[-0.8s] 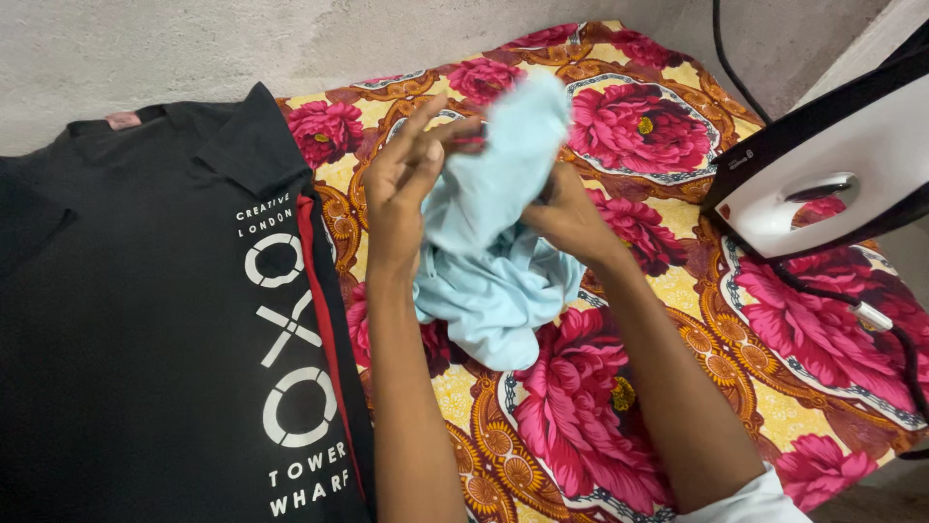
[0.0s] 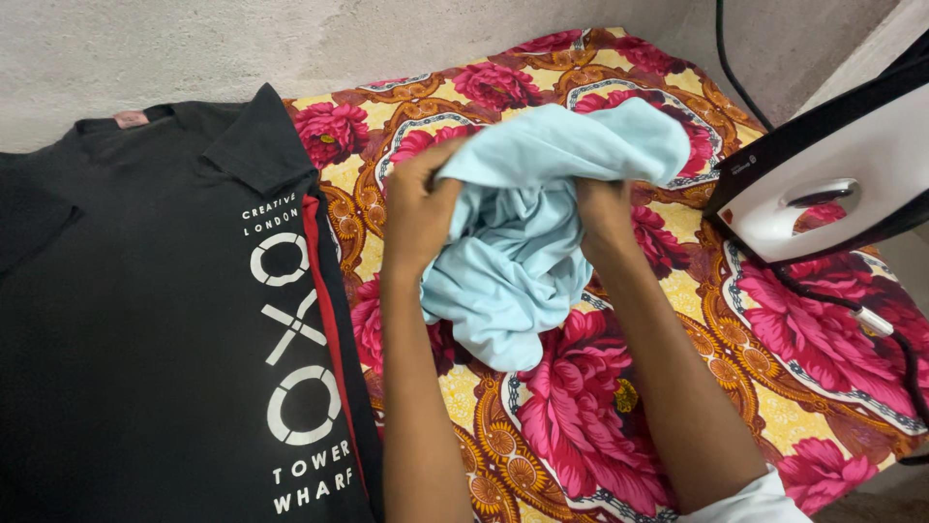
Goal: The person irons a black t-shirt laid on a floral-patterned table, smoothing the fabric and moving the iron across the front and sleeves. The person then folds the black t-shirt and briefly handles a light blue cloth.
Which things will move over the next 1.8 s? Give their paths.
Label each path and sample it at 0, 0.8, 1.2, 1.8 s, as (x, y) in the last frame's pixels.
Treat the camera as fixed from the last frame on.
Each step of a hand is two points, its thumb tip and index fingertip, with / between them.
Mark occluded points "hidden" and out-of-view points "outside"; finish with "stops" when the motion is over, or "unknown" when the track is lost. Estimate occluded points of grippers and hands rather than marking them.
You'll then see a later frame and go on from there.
light blue cloth: (520, 225) (513, 224) (541, 218) (501, 194)
left hand: (464, 167)/(474, 142) (463, 167)/(457, 149) (482, 236)/(470, 184) (357, 137)/(336, 96)
right hand: (581, 153)/(578, 139) (609, 121)/(605, 116) (750, 98)/(706, 79) (665, 93)/(668, 49)

